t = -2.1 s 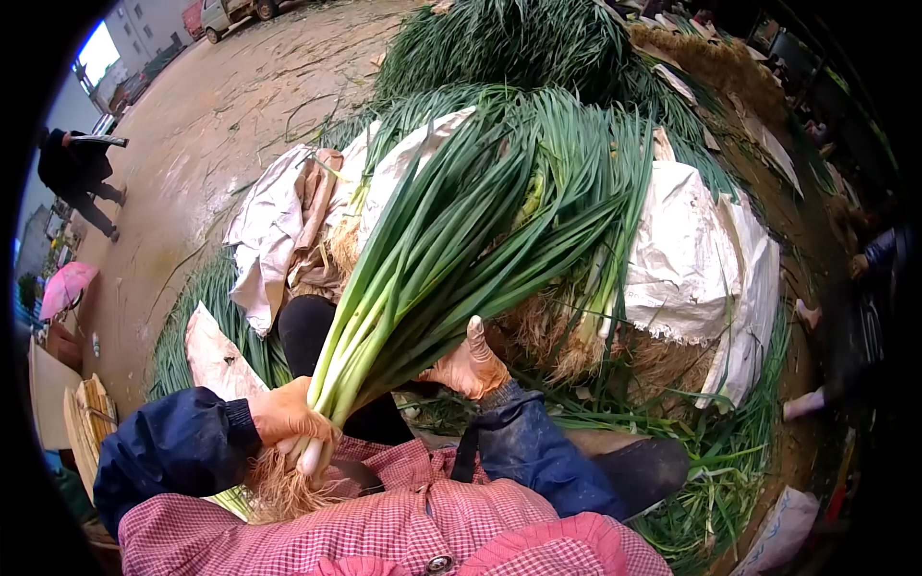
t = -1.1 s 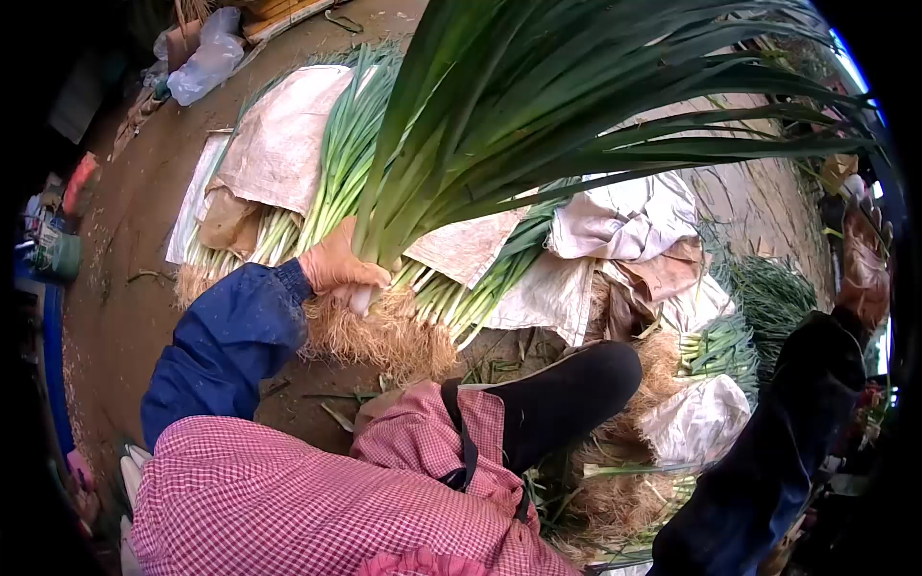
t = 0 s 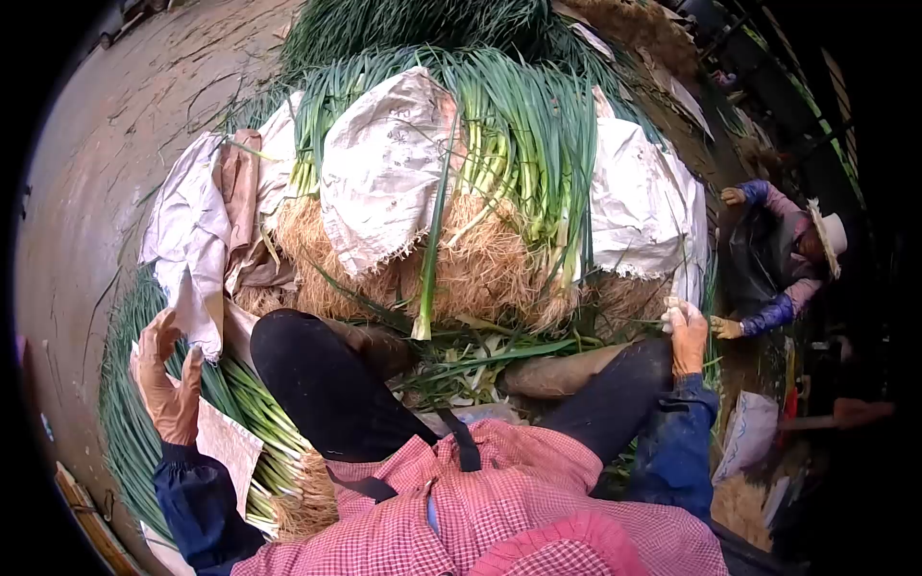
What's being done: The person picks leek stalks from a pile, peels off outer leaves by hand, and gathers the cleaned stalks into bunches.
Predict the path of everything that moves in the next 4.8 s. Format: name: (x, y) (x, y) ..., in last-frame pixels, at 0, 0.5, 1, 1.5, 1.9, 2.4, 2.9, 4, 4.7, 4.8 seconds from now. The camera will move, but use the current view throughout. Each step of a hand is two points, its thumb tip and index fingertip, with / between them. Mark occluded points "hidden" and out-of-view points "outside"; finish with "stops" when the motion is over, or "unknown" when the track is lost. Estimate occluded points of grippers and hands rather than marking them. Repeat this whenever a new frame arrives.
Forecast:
loose leek leaf: (432, 259) (436, 241) hidden hidden hidden hidden hidden hidden hidden hidden
handful of leaf scraps: (526, 350) (526, 350) (561, 340) (692, 388) hidden hidden hidden hidden hidden hidden
left hand: (200, 361)/(173, 329) (456, 268)/(467, 221) (494, 401)/(492, 379) (495, 395)/(493, 371) (530, 369)/(530, 349) (491, 230)/(484, 210) (529, 197)/(509, 187) (509, 335)/(503, 304) (491, 352)/(483, 350) (490, 353)/(483, 354)
right hand: (670, 313)/(665, 307) (595, 359)/(591, 342) (545, 361)/(546, 352) (686, 411)/(689, 409) (626, 299)/(633, 277) (578, 230)/(599, 207) (549, 211)/(578, 194) (644, 324)/(620, 317) (499, 279)/(503, 276) (495, 286)/(495, 283)

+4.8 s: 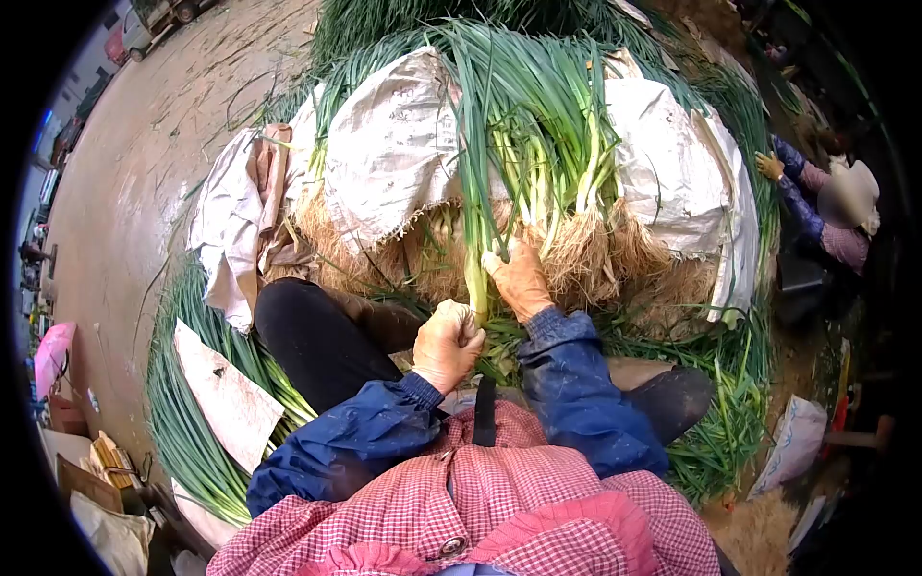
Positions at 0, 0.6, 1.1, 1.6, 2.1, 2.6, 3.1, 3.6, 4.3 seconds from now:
bunch of peeled leeks: (477, 216) (468, 220) (472, 208) (457, 222) (476, 203) (453, 175) (502, 214) (499, 215) (497, 225)
left hand: (474, 331)/(463, 331) (462, 323)/(455, 312) (450, 325)/(449, 313) (449, 310)/(451, 315) (462, 308)/(474, 323) (496, 278)/(492, 276) (497, 283)/(505, 292) (506, 298)/(515, 293) (508, 304)/(501, 306)
right hand: (486, 259)/(489, 257) (661, 310)/(665, 301) (500, 344)/(499, 337) (480, 308)/(489, 310) (484, 282)/(475, 291) (560, 203)/(588, 182) (550, 270)/(532, 274) (541, 295)/(536, 302) (579, 280)/(569, 277)

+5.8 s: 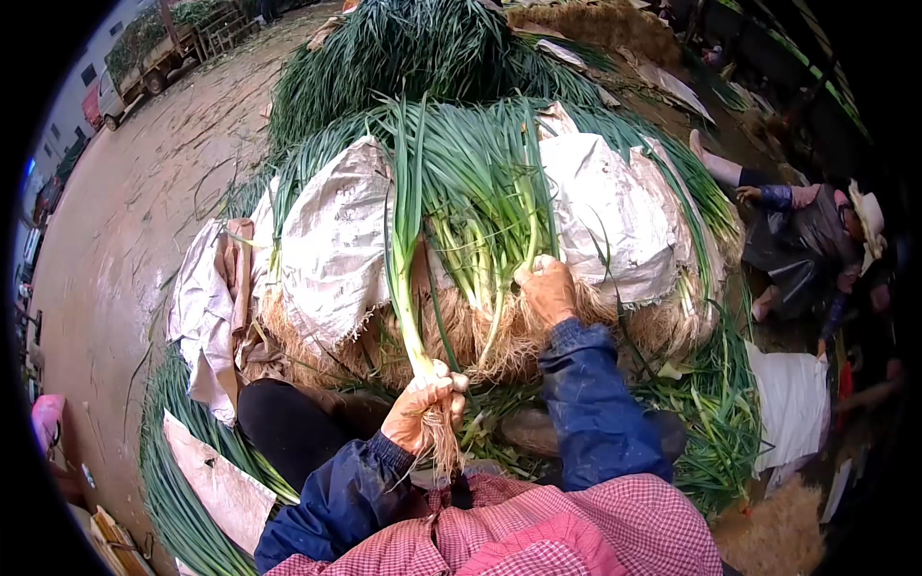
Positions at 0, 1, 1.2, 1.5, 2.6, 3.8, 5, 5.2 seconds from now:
bunch of peeled leeks: (405, 288) (438, 337) (432, 334) (436, 335) (437, 331) (249, 357) (356, 316) (329, 334)
left hand: (446, 386)/(445, 372) (477, 405)/(466, 397) (475, 408)/(463, 400) (466, 406)/(467, 395) (472, 423)/(469, 415) (288, 502)/(283, 468) (417, 383)/(414, 383) (388, 391)/(386, 396)
right hand: (519, 281)/(525, 280) (484, 357)/(504, 358) (480, 379)/(492, 378) (511, 382)/(505, 377) (477, 360)/(474, 361) (401, 190)/(383, 206) (505, 269)/(516, 249) (480, 353)/(478, 317)

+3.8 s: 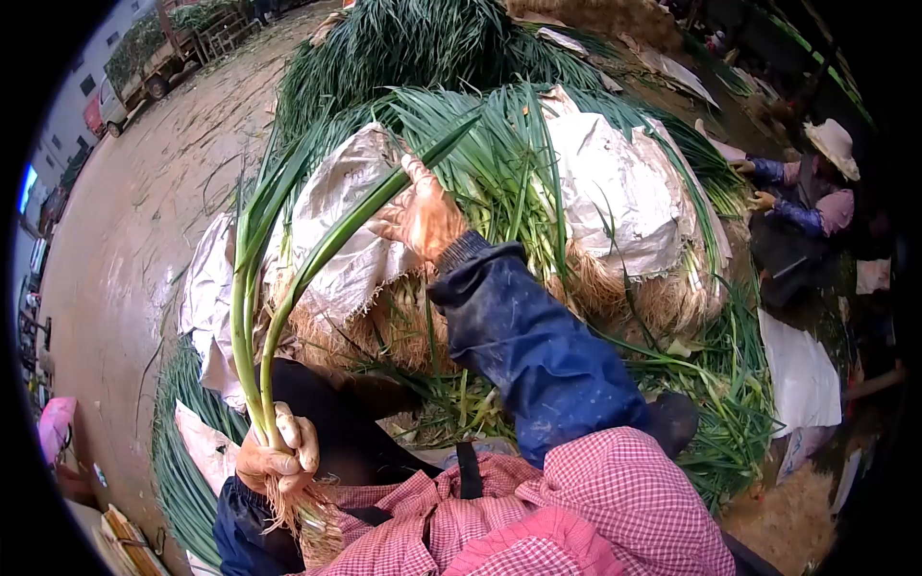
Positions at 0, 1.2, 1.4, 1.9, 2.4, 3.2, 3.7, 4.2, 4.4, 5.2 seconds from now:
bunch of peeled leeks: (259, 317) (365, 283) (339, 303) (361, 330) (352, 320) (418, 324) (399, 330) (389, 328) (401, 328) (378, 333)
left hand: (293, 464)/(290, 429) (425, 347)/(423, 348) (397, 357)/(395, 362) (424, 383)/(426, 364) (416, 386)/(423, 373) (461, 398)/(454, 388) (430, 388)/(436, 373) (432, 386)/(444, 373) (447, 388)/(453, 374) (434, 393)/(426, 372)
right hand: (407, 162)/(390, 180) (510, 237)/(520, 218) (488, 322)/(485, 286) (428, 345)/(437, 339) (476, 279)/(493, 273) (469, 315)/(473, 314) (453, 316)/(449, 315) (534, 339)/(519, 338) (476, 335)/(467, 330) (420, 363)/(423, 352)

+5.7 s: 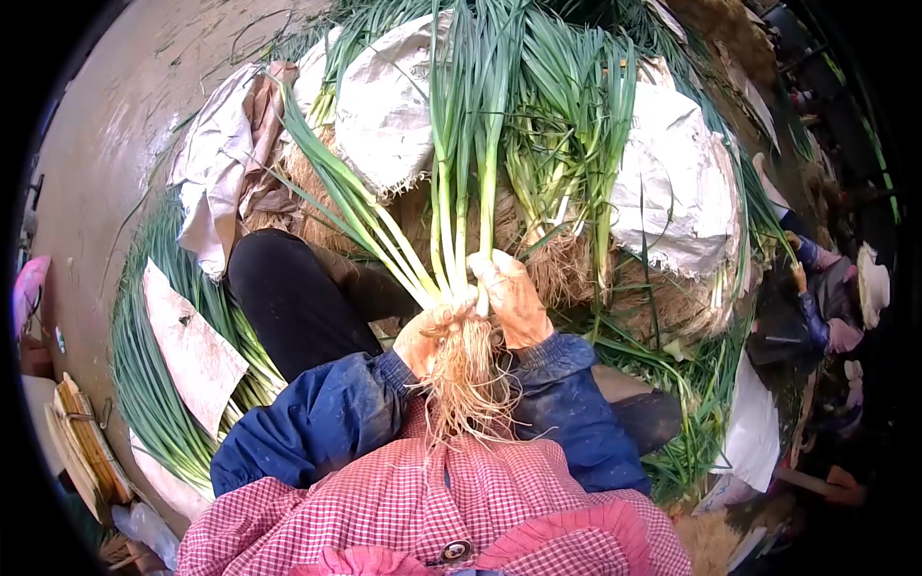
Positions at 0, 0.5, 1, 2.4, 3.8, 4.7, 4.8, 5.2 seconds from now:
bunch of peeled leeks: (444, 230) (437, 220) (438, 215) (458, 230) (457, 232) (446, 142) (471, 155) (486, 198)
left hand: (457, 303)/(475, 297) (452, 301)/(474, 296) (465, 312)/(482, 296) (486, 320)/(500, 306) (465, 327)/(489, 314) (391, 371)/(438, 331) (444, 320)/(477, 285) (484, 343)/(501, 316)
right hand: (483, 265)/(477, 261) (500, 213)/(522, 191) (502, 275)/(496, 292) (572, 320)/(569, 300) (707, 392)/(712, 390) (556, 348)/(560, 341) (571, 294)/(585, 281) (640, 243)/(627, 238)

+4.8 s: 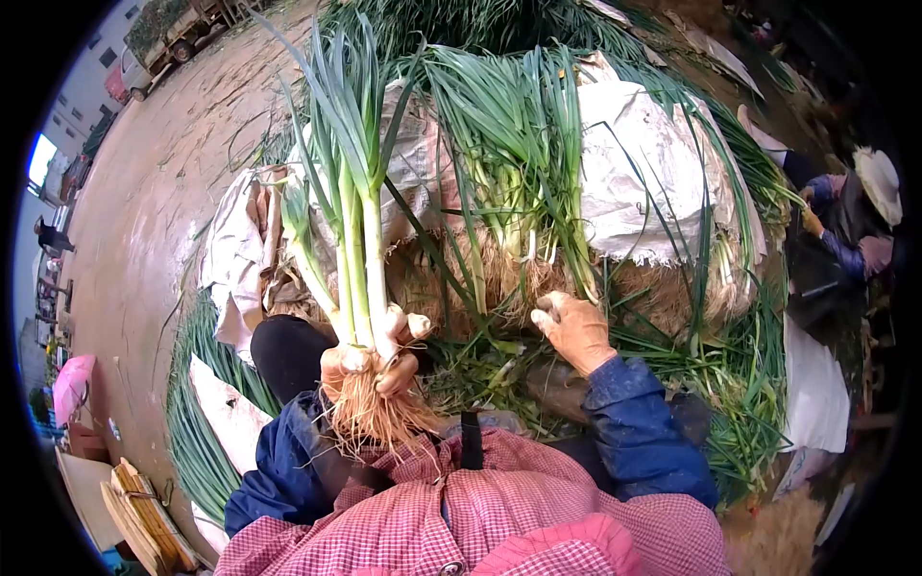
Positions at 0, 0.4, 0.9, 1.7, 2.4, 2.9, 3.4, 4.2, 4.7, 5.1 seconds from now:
bunch of peeled leeks: (357, 238) (420, 258) (457, 275) (450, 287) (445, 280) (441, 271) (436, 263) (452, 283) (464, 290) (486, 297)
thick leek stalk: hidden hidden (584, 255) (584, 255) (584, 255) (587, 219) (523, 239) (509, 263) (489, 269) (515, 274)
left hand: (363, 365)/(394, 335) (444, 382)/(463, 356) (487, 374)/(503, 357) (476, 377)/(494, 359) (467, 373)/(487, 342) (468, 374)/(488, 344) (491, 387)/(507, 370) (470, 383)/(503, 355) (480, 388)/(505, 366) (512, 395)/(530, 375)
right hand: (543, 320)/(559, 303) (601, 249)/(592, 248) (519, 321)/(517, 312) (759, 400)/(754, 391) (587, 360)/(592, 355) (586, 310)/(588, 303) (572, 359)/(553, 366) (558, 341)/(538, 330) (513, 286)/(528, 280) (536, 323)/(545, 313)

